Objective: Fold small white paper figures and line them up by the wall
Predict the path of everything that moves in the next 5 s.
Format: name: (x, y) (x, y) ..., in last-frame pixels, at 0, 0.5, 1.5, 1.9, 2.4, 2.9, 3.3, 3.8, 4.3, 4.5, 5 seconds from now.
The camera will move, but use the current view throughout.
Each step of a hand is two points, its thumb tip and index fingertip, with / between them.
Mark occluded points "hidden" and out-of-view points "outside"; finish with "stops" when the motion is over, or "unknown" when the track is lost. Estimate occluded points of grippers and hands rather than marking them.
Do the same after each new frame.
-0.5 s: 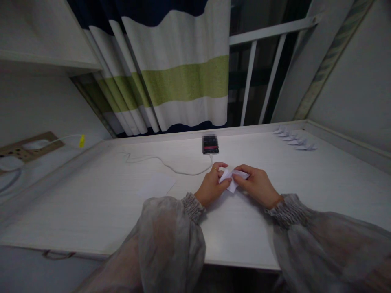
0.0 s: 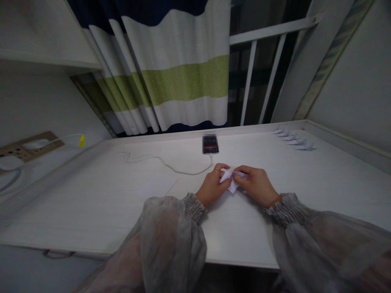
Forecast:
right hand: (235, 174)/(232, 176) (237, 179)/(228, 178) (238, 178)/(229, 180) (235, 177)/(230, 167) (231, 179)/(228, 173) (237, 174)/(229, 173) (240, 172)/(230, 173) (242, 166)/(234, 170) (232, 174)/(231, 175) stops

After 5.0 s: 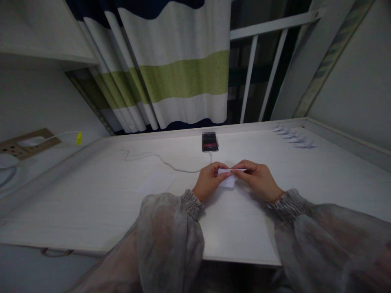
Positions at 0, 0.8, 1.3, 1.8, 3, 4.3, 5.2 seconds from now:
left hand: (232, 174)/(228, 170) (230, 174)/(226, 171) (229, 173)/(224, 170) (231, 173)/(228, 173) (232, 176)/(221, 165) (232, 197)/(235, 188) (229, 196)/(231, 187)
right hand: (232, 170)/(231, 172) (236, 166)/(230, 170) (238, 163)/(234, 165) (231, 171)/(232, 175) (234, 171)/(235, 174) (238, 178)/(233, 176) (244, 184)/(234, 178)

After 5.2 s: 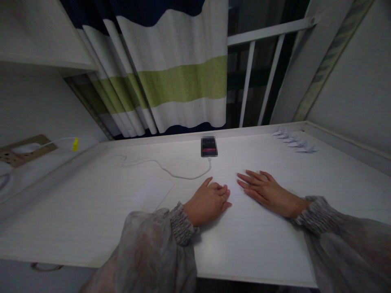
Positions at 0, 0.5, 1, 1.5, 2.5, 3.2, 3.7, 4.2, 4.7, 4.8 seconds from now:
folded white paper: (233, 190) (235, 190) (231, 194) (229, 193) stops
left hand: (230, 205)/(231, 195) (230, 204)/(231, 195) (228, 204)/(231, 197) (219, 200)/(225, 201) (223, 192)/(225, 192) (222, 191)/(222, 192) (222, 187)/(220, 188) (224, 190)/(222, 182) (221, 191)/(222, 178) (218, 191)/(221, 177)
right hand: (245, 191)/(235, 185) (253, 182)/(246, 175) (242, 207)/(227, 196) (244, 205)/(230, 196) (230, 195)/(224, 191) (227, 194)/(225, 195) stops

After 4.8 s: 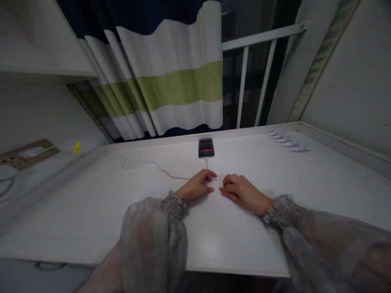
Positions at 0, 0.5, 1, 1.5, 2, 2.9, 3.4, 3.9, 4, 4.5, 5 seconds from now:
left hand: (213, 191)/(216, 177) (220, 190)/(218, 176) (219, 191)/(217, 175) (219, 191)/(217, 178) (220, 190)/(218, 178) (224, 192)/(220, 190) (219, 181)/(219, 182) (219, 196)/(221, 195) (218, 191)/(221, 189) stops
right hand: (221, 193)/(220, 194) (222, 194)/(220, 194) (230, 192)/(225, 181) (238, 189)/(230, 182) (228, 188)/(225, 183) (231, 187)/(225, 181) (233, 181)/(230, 183) (233, 192)/(230, 195) (233, 194)/(229, 195) (229, 197)/(227, 198) (226, 193)/(228, 196)

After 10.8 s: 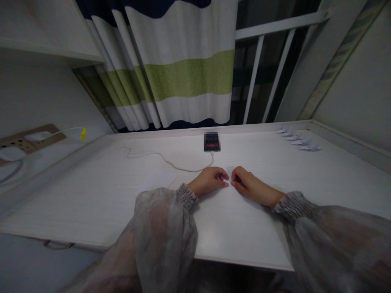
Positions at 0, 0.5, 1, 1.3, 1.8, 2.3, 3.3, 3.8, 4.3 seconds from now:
left hand: (229, 186)/(229, 180) (225, 185)/(227, 180) (223, 185)/(228, 180) (222, 185)/(227, 180) (222, 185)/(227, 180) (222, 186)/(227, 180) (224, 184)/(227, 179) (224, 183)/(227, 183) (231, 198)/(234, 183)
right hand: (234, 182)/(233, 182) (233, 183)/(230, 185) (236, 186)/(223, 190) (237, 188)/(227, 192) (245, 187)/(234, 192) (245, 186)/(230, 185) (244, 189)/(233, 189) (239, 191)/(232, 190) (242, 177)/(240, 173)

